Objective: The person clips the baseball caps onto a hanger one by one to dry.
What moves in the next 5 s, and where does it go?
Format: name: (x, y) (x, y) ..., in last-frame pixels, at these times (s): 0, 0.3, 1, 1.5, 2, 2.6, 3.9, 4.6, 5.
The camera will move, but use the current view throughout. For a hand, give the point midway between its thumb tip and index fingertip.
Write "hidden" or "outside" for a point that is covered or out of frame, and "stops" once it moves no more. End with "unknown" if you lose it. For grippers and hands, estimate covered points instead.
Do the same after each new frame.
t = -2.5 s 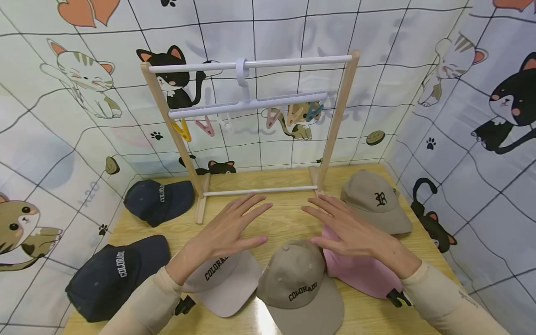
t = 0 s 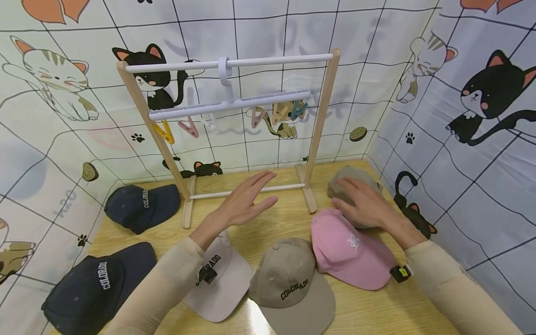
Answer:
left hand: (280, 186) (282, 183) (286, 170) (296, 157) (300, 143) (301, 133) (308, 122) (311, 118) (314, 117)
right hand: (338, 191) (342, 186) (343, 178) (344, 172) (344, 167) (344, 165) (345, 170) (341, 171) (344, 176)

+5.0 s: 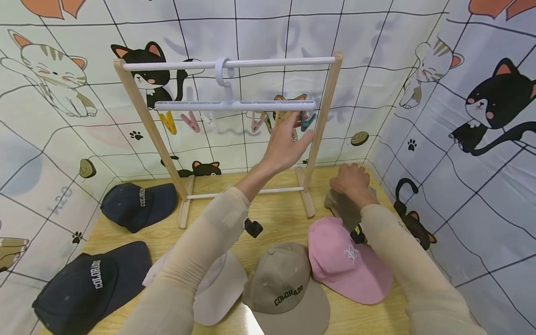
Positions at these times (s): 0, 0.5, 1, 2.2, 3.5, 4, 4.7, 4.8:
khaki baseball cap with black letter logo: (347, 205) (349, 209) (354, 213) (361, 189) (328, 189) (318, 188) (303, 184) (302, 184)
left hand: (314, 121) (313, 123) (309, 126) (308, 127) (312, 130) (314, 136) (310, 141) (311, 142)
right hand: (344, 181) (349, 180) (355, 183) (386, 166) (349, 160) (333, 159) (315, 152) (314, 152)

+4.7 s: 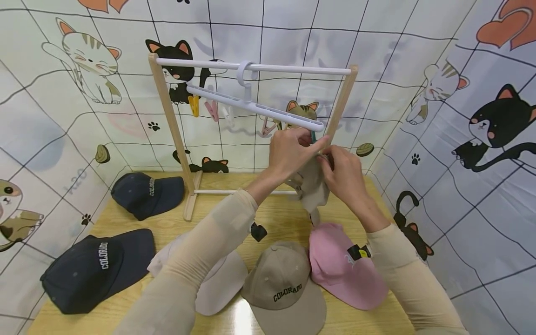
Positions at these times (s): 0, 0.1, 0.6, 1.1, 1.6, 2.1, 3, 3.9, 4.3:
khaki baseball cap with black letter logo: (311, 185) (310, 185) (304, 188) (302, 190) (299, 190) (296, 191) (291, 194) stops

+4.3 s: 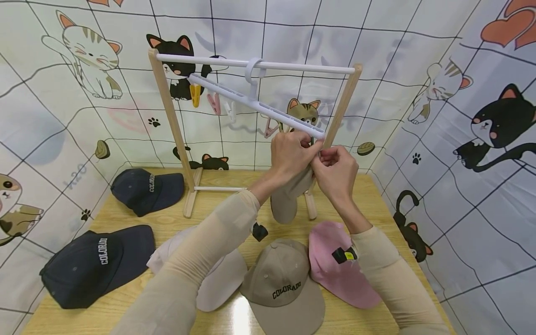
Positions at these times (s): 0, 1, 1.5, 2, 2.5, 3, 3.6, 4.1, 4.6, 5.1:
khaki baseball cap with black letter logo: (290, 192) (300, 192) (303, 189) (301, 186) (299, 185) (297, 185) (285, 187) stops
lavender hanger with colored clips: (255, 105) (254, 102) (257, 99) (258, 96) stops
left hand: (318, 146) (320, 143) (312, 143) (303, 140) (298, 141) (292, 141) (286, 141) (282, 140) (284, 137) (289, 135)
right hand: (322, 154) (322, 150) (322, 153) (319, 156) (318, 159) (319, 162) (320, 175) (321, 191) (323, 209) (316, 222)

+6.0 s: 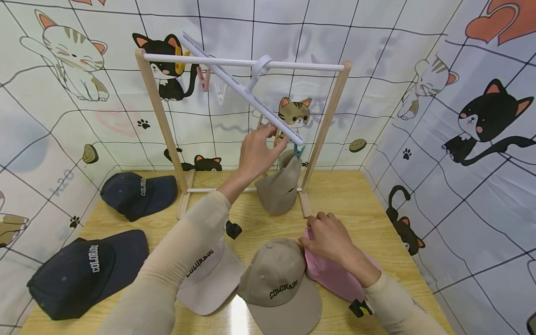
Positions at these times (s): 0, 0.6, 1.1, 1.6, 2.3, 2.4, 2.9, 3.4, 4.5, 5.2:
pink baseball cap: (335, 268) (338, 267) (340, 265) (341, 264) (346, 260) (347, 259) (339, 242) (336, 230) (309, 222) (290, 215)
lavender hanger with colored clips: (245, 92) (246, 92) (245, 92) (245, 92) (244, 95) (244, 95) (254, 99) (262, 101) stops
left hand: (288, 136) (287, 137) (287, 136) (287, 136) (287, 139) (288, 139) (296, 141) (304, 142) stops
right hand: (310, 236) (308, 235) (319, 237) (322, 235) (328, 223) (328, 221) (333, 213) (342, 203) (325, 193) (303, 183)

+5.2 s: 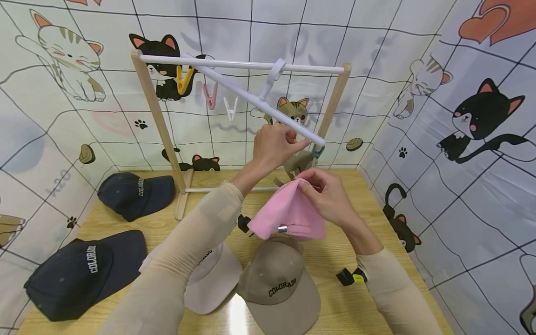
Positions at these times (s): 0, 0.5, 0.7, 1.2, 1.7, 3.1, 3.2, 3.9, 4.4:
pink baseball cap: (289, 213) (284, 208) (282, 206) (278, 200) (276, 197) (262, 188) (262, 188) (270, 189) (277, 194)
right hand: (300, 182) (297, 178) (298, 177) (298, 171) (301, 171) (286, 170) (286, 169) (292, 169) (297, 166)

